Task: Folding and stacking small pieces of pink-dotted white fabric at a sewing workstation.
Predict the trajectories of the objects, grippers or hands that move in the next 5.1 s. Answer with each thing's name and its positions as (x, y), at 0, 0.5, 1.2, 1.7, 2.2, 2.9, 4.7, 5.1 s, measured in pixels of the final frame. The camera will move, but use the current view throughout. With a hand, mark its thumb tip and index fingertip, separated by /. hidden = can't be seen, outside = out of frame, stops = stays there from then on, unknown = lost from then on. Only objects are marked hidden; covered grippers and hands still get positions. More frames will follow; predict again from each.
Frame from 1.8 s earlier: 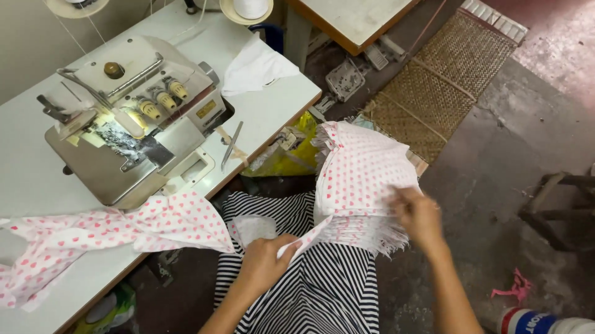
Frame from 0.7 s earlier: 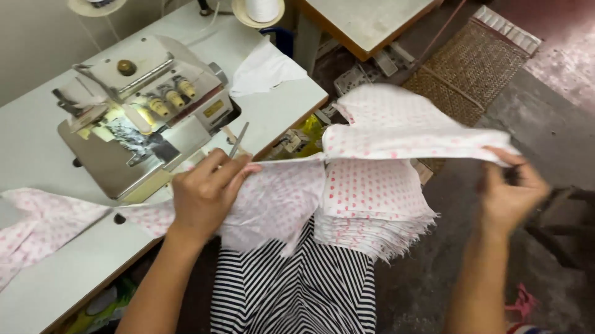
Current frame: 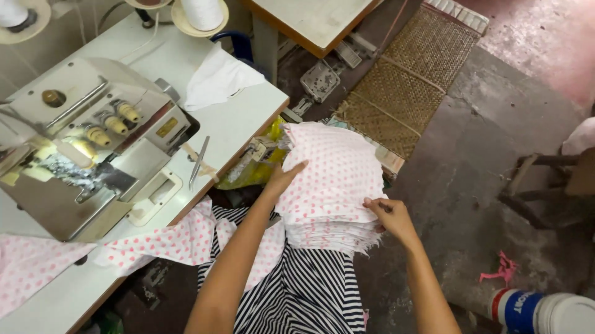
stack of pink-dotted fabric: (330, 190) (337, 182) (319, 208) (338, 210) (348, 202) (342, 209) (359, 156) (466, 12)
pink-dotted fabric piece: (262, 255) (262, 255) (262, 255) (262, 255) (253, 252) (268, 292) hidden hidden
black thread snips: (384, 207) hidden hidden hidden hidden (403, 226) hidden (532, 71)
left hand: (306, 165)/(286, 168) (311, 188)/(296, 199) (280, 256)/(271, 251) (298, 265)/(298, 265) (275, 270)/(273, 273) (305, 198)/(295, 190) (357, 119)/(346, 120) outside
right hand: (368, 205)/(367, 208) (371, 199)/(363, 214) (362, 230)/(379, 226) (385, 237)/(401, 234) (312, 253)/(307, 241) (388, 222)/(393, 221) (405, 179)/(399, 182) (518, 56)/(515, 63)

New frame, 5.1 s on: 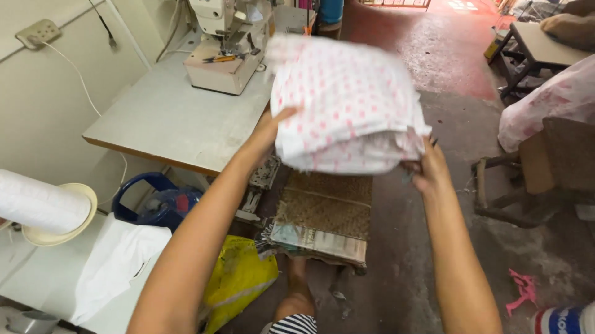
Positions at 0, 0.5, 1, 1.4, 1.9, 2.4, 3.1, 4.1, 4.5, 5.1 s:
stack of pink-dotted fabric: (346, 104) (339, 155) stops
black thread snips: (433, 142) hidden hidden hidden outside outside hidden outside outside outside
left hand: (302, 111)/(297, 102) (263, 332)/(259, 312) unknown
right hand: (413, 132)/(414, 138) (363, 247)/(369, 246) unknown

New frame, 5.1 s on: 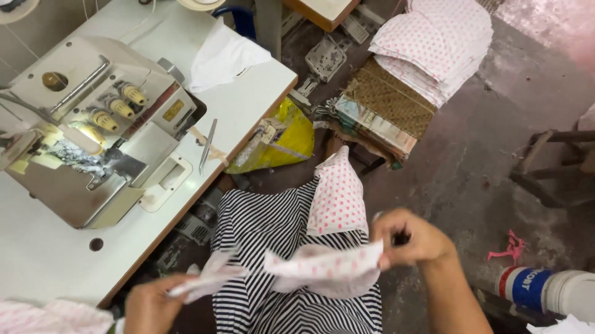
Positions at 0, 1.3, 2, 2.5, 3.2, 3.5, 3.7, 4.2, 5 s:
pink-dotted fabric piece: (327, 267) (320, 211) (320, 211) hidden hidden hidden hidden hidden hidden
pink-dotted fabric piece: (209, 276) (264, 254) (363, 156) (330, 221) (330, 221) (330, 221) (330, 221) hidden hidden
pink-dotted fabric piece: (51, 318) (51, 318) (271, 204) (272, 226) (322, 220) (365, 163) (354, 175) (333, 196) (333, 196)
pink-dotted fabric piece: hidden (145, 259) (145, 259) (145, 259) (211, 252) (243, 197) (250, 208) (254, 230) (348, 153)
pink-dotted fabric piece: hidden hidden (46, 267) (46, 267) (46, 267) (46, 267) (46, 267) (46, 267) (237, 195)
black thread snips: (400, 238) hidden (437, 199) (425, 190) (404, 174) (448, 190) (417, 216) (427, 199) (447, 161)
left hand: (195, 288)/(200, 273) (283, 279)/(286, 275) (264, 224)/(267, 222) (287, 257)/(287, 257) (182, 249)/(183, 241) (238, 222)/(240, 213) (269, 241)/(271, 238) (284, 260)/(287, 255) (220, 203)/(214, 197)
right hand: (375, 254)/(376, 247) (298, 289)/(290, 280) (414, 193)/(417, 182) (337, 230)/(335, 222) (384, 177)/(380, 175) (424, 177)/(427, 171) (399, 209)/(401, 204) (300, 231)/(296, 229) (420, 152)/(427, 152)

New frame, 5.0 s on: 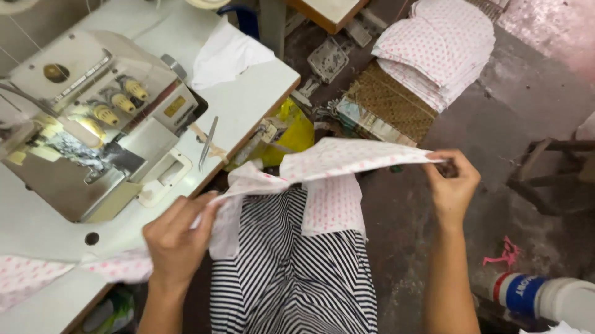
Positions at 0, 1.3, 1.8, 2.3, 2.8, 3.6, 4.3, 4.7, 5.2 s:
pink-dotted fabric piece: (349, 158) (324, 192) (324, 192) hidden hidden hidden hidden hidden hidden
pink-dotted fabric piece: (237, 197) (305, 258) (351, 162) (330, 191) (330, 191) hidden hidden hidden hidden
pink-dotted fabric piece: (119, 266) (203, 259) (247, 221) (252, 229) (286, 251) (327, 200) stops
pink-dotted fabric piece: (26, 278) (26, 278) (26, 278) (26, 278) (168, 266) (263, 234) (262, 264) (296, 267) (360, 152)
pink-dotted fabric piece: hidden hidden hidden hidden (209, 239) (209, 239) (209, 239) (206, 258) (240, 174)
black thread snips: (446, 169) (385, 224) (414, 206) hidden hidden (386, 225) hidden hidden (448, 176)
left hand: (219, 204)/(213, 198) (191, 276)/(199, 260) (263, 231)/(259, 232) (275, 249)/(276, 249) (182, 268)/(175, 267) (273, 258)/(262, 253) (256, 267)/(270, 254) (192, 283)/(176, 285) (218, 204)/(223, 191)
right hand: (420, 159)/(426, 159) (362, 234)/(362, 233) (395, 200)/(397, 196) (311, 232)/(308, 225) (340, 247)/(339, 246) (372, 223)/(382, 218) (292, 274)/(287, 266) (346, 282)/(338, 278) (434, 164)/(432, 162)

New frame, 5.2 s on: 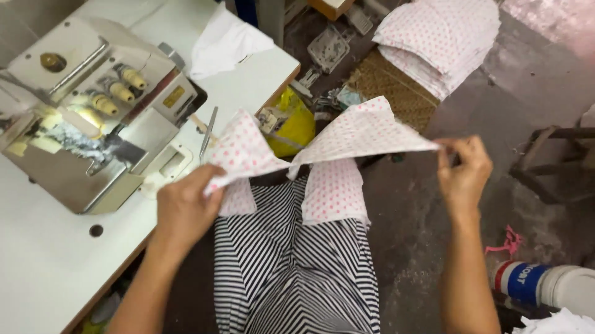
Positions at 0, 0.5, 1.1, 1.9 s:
pink-dotted fabric piece: (363, 135) (333, 181) (333, 181) hidden
pink-dotted fabric piece: (242, 158) (265, 215) (291, 241) (342, 165)
left hand: (220, 189)/(224, 175) (268, 247)/(267, 245) (291, 244)/(295, 242) (302, 203)/(311, 193)
right hand: (438, 146)/(437, 144) (381, 216)/(388, 215) (312, 255)/(314, 247) (375, 204)/(372, 198)

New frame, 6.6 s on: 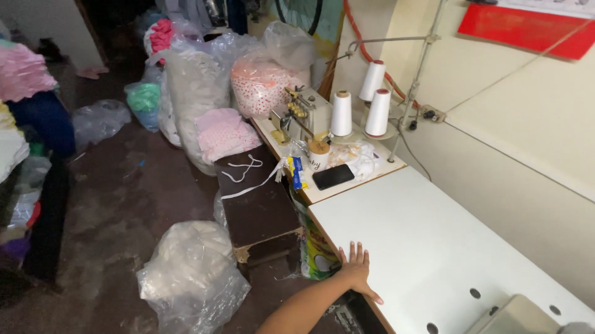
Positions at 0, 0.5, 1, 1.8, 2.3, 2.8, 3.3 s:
left hand: (378, 306)/(368, 251) (380, 306)/(369, 250) (381, 308)/(365, 254) (355, 306)/(343, 238) unknown

